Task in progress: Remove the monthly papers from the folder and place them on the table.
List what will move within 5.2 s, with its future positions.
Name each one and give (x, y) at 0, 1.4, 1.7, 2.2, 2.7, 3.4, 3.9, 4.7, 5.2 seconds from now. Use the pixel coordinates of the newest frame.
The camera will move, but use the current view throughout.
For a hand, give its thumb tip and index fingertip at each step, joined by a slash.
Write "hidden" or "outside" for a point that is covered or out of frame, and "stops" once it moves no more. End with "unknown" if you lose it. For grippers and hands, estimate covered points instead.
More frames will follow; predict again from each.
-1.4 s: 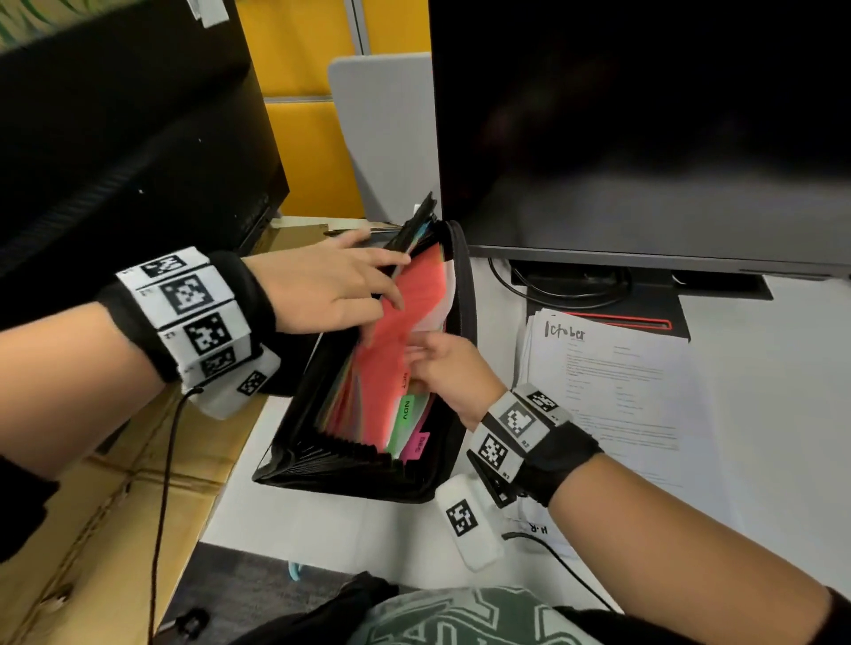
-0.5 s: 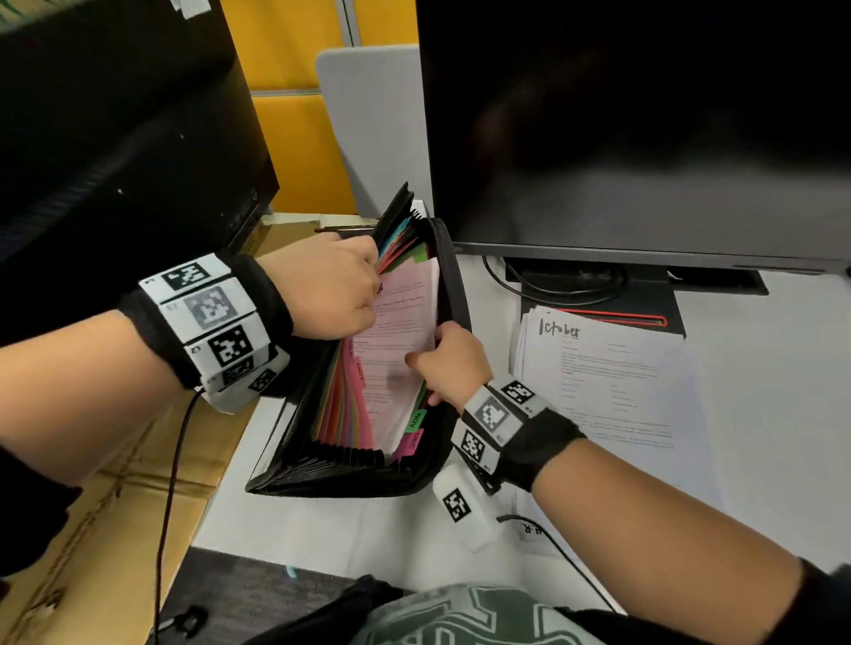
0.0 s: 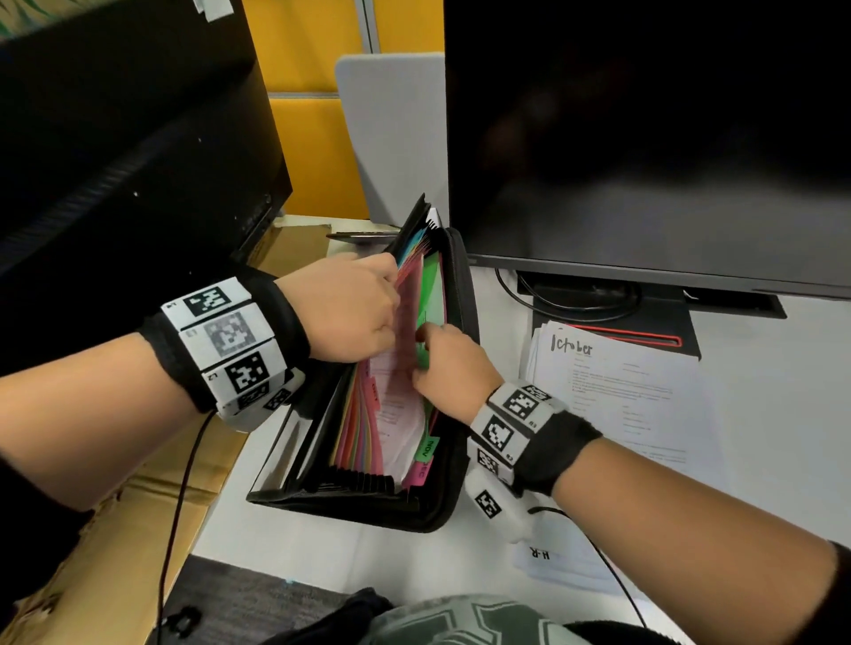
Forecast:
black accordion folder: (372, 392) (382, 407) (369, 415) (385, 413) (387, 406) (381, 421) (378, 397) (372, 394) (342, 377)
papers labeled December: (399, 372) (421, 393) (493, 376) (627, 450) (623, 429) stops
papers labeled November: hidden hidden hidden hidden hidden (441, 375) (423, 374) (409, 374) (536, 346)
left hand: (389, 334)/(354, 347) (431, 351)/(403, 363) (446, 345)/(413, 362) (449, 369)/(408, 367) (427, 361)/(393, 359) (421, 374)/(396, 374) (408, 344)/(395, 345) (399, 335)/(383, 341) (352, 331)/(335, 352)
right hand: (410, 368)/(411, 331) (421, 397)/(434, 396) (548, 365)/(531, 345) (691, 443)/(721, 425) (445, 446)/(445, 432) (438, 451)/(401, 413) (425, 388)/(432, 392) (412, 377)/(414, 389) (608, 346)/(597, 320)

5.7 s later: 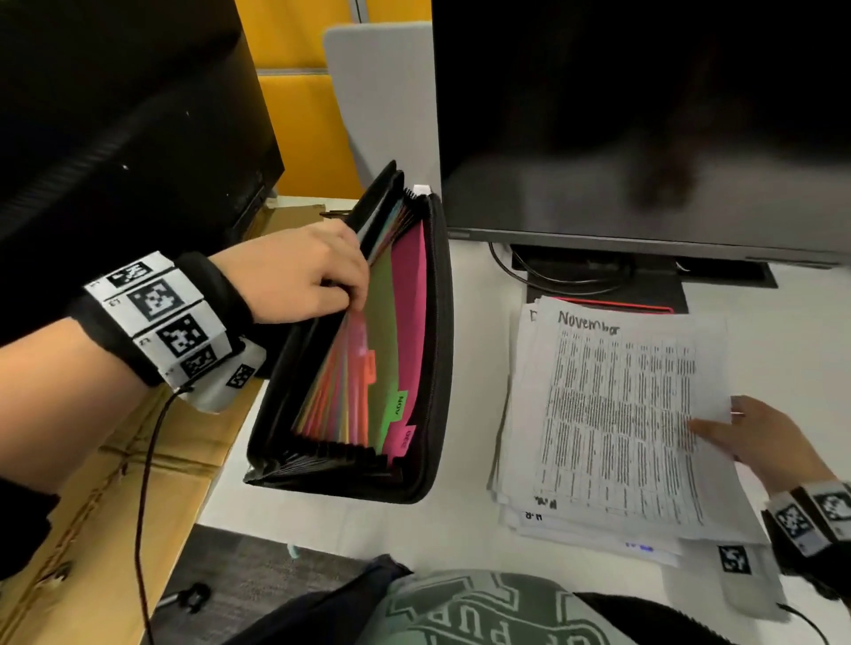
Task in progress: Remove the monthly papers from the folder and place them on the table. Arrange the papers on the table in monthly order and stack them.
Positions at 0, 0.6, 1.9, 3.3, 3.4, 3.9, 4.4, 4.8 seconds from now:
black accordion folder: (356, 356) (375, 378) stops
papers labeled December: (612, 391) (612, 391) (612, 391) (612, 391) (612, 391) (612, 391) (608, 361) (605, 364)
papers labeled November: (625, 419) (624, 432) (640, 445) (637, 467) (636, 471) (647, 461) stops
left hand: (349, 299)/(353, 320) (396, 321)/(398, 338) (565, 447)/(528, 392) (540, 367)/(552, 362) (551, 352)/(547, 345) (573, 376)/(575, 371) (560, 367)/(550, 351) (561, 381)/(553, 352)
right hand: (687, 427)/(701, 415) (680, 476)/(721, 439) (698, 462)/(712, 432) (620, 384)/(617, 382) (622, 382)/(615, 381) (636, 385)/(628, 385) (638, 387)/(635, 379) (637, 390)/(632, 387)

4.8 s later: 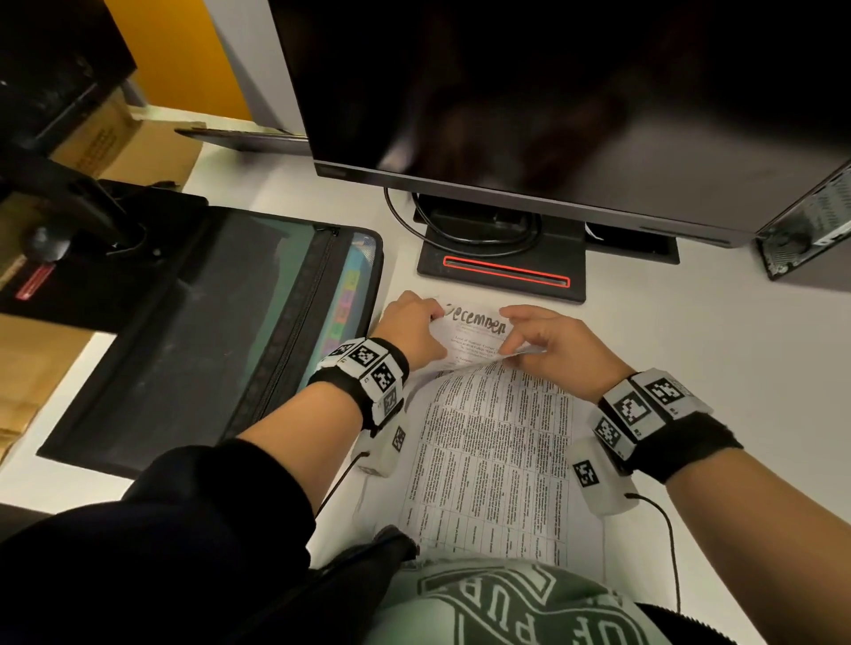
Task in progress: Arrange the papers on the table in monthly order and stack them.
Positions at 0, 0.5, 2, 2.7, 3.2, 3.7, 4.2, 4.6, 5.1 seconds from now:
papers labeled December: (472, 335) (469, 348) (489, 381) (482, 366) (493, 374) (475, 319) hidden hidden hidden
papers labeled November: (492, 450) (496, 451) (495, 458) (499, 454) (504, 457) (502, 435) (531, 426) (572, 462) hidden
papers labeled October: hidden hidden (478, 339) (464, 327) (479, 334) (434, 305) (344, 234) (462, 384) (512, 410)
left hand: (441, 349)/(440, 317) (445, 367)/(445, 359) (439, 334)/(431, 318) (446, 350)/(438, 339) (452, 344)/(452, 314) (391, 270)/(395, 256) (261, 170)/(269, 152) (426, 288)/(431, 287) (469, 316)/(454, 294)
right hand: (507, 365)/(499, 362) (523, 375)/(498, 359) (527, 395)/(515, 387) (527, 381)/(514, 380) (539, 390)/(522, 385) (525, 341)/(513, 337) (561, 337)/(554, 309) (573, 322)/(556, 317) (538, 300)/(530, 296)

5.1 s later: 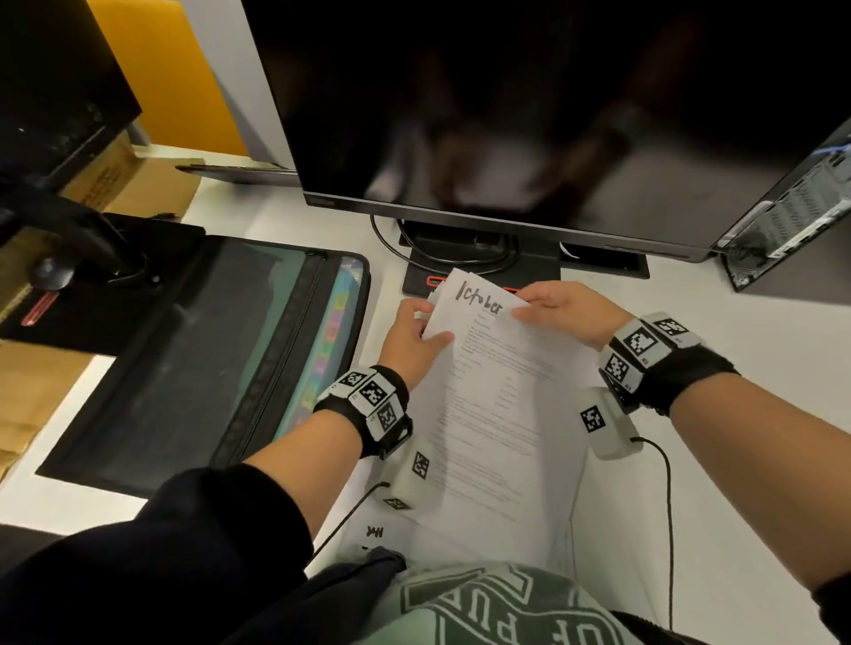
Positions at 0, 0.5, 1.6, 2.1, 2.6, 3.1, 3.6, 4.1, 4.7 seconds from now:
papers labeled October: (492, 419) (488, 461) (484, 465) (487, 456) (502, 427) (488, 487) (495, 496) (605, 374) hidden
papers labeled September: (447, 330) (446, 338) (455, 362) (404, 339) (337, 280) (468, 355) (477, 364) (491, 396) (496, 428)
left hand: (449, 331)/(435, 311) (398, 375)/(389, 365) (426, 378)/(433, 360) (362, 326)/(355, 304) (274, 280)/(280, 259) (406, 330)/(412, 320) (420, 337)/(431, 323) (429, 336)/(428, 316) (427, 362)/(423, 337)
right hand: (512, 314)/(505, 311) (504, 367)/(498, 365) (499, 374)/(494, 377) (513, 350)/(502, 333) (556, 338)/(546, 335) (559, 319)/(540, 311) (575, 313)/(553, 306) (574, 281)/(566, 308) (541, 383)/(534, 354)

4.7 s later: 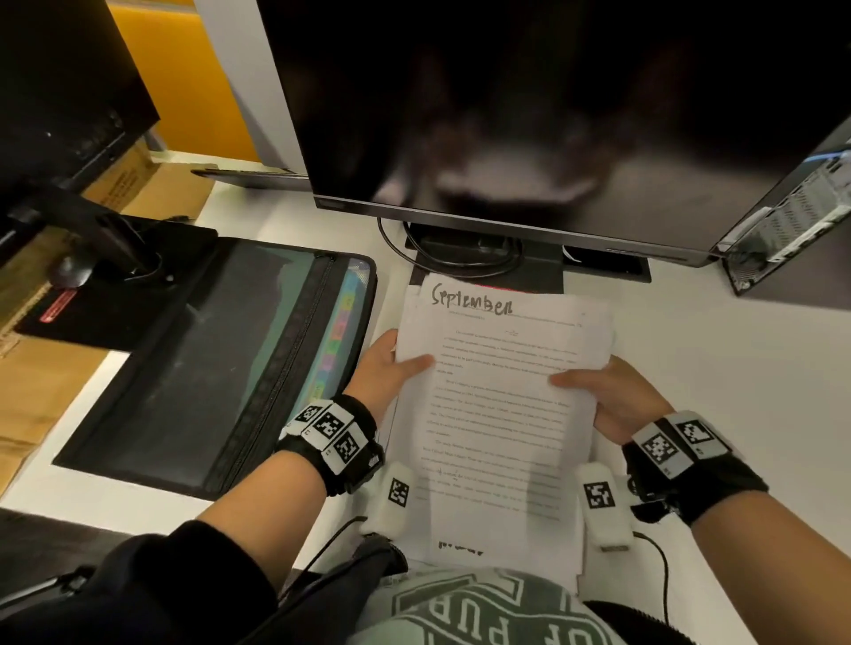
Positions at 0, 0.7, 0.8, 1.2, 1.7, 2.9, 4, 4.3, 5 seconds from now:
papers labeled September: (499, 426) (488, 463) (490, 462) (491, 457) (487, 469) stops
left hand: (431, 360)/(427, 336) (405, 333)/(407, 322) (412, 340)/(392, 320) (420, 331)/(422, 332) (413, 342)/(418, 342) (433, 349)/(441, 340) (428, 346)/(406, 363) (441, 358)/(412, 361) (442, 350)/(446, 345)
right hand: (543, 380)/(537, 354) (495, 379)/(484, 379) (493, 380)/(479, 377) (493, 379)/(479, 370) (501, 395)/(480, 386) (512, 395)/(486, 378) (511, 396)/(487, 379) (511, 397)/(491, 385) (504, 394)/(484, 377)

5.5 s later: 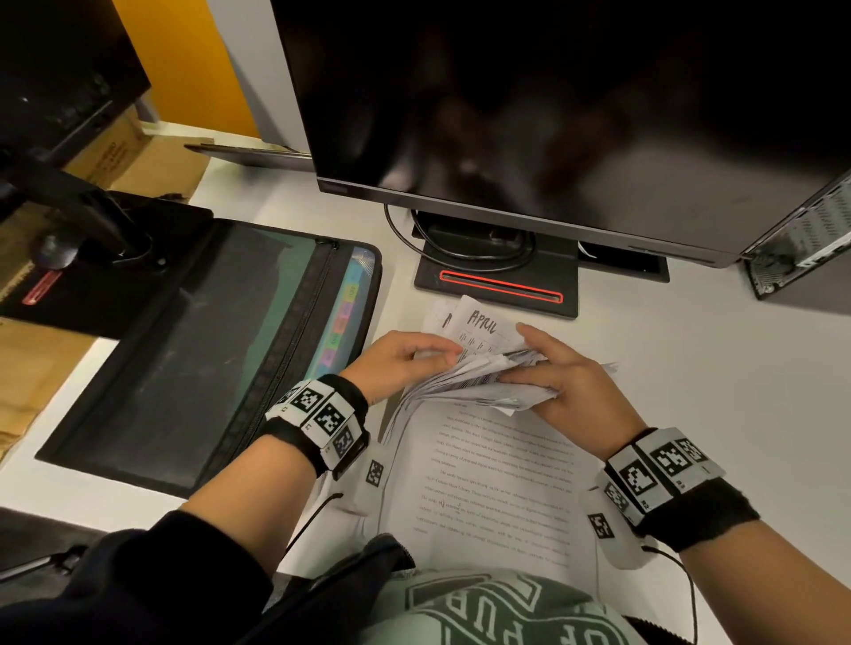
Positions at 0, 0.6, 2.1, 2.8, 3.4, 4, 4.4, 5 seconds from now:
papers labeled September: (492, 481) (492, 481) (493, 481) (500, 467) (490, 465) (463, 379) (446, 325) (468, 335)
papers labeled January: hidden hidden (467, 347) (439, 324) (297, 240) (479, 406) (491, 455) (479, 458)
stack of other monthly papers: (472, 359) (469, 359) (467, 391) (474, 362) (451, 336) hidden hidden hidden
left hand: (449, 360)/(463, 349) (436, 342)/(441, 351) (445, 331)/(441, 338) (400, 301)/(397, 288) (230, 223)/(221, 193) (415, 362)/(415, 337) (452, 371)/(436, 345) (429, 354)/(423, 356)
right hand: (520, 399)/(497, 378) (519, 400)/(494, 380) (520, 402)/(492, 387) (517, 379)/(491, 371) (489, 362)/(476, 343) (584, 322)/(569, 320) (568, 357)/(588, 308) (487, 373)/(480, 367)

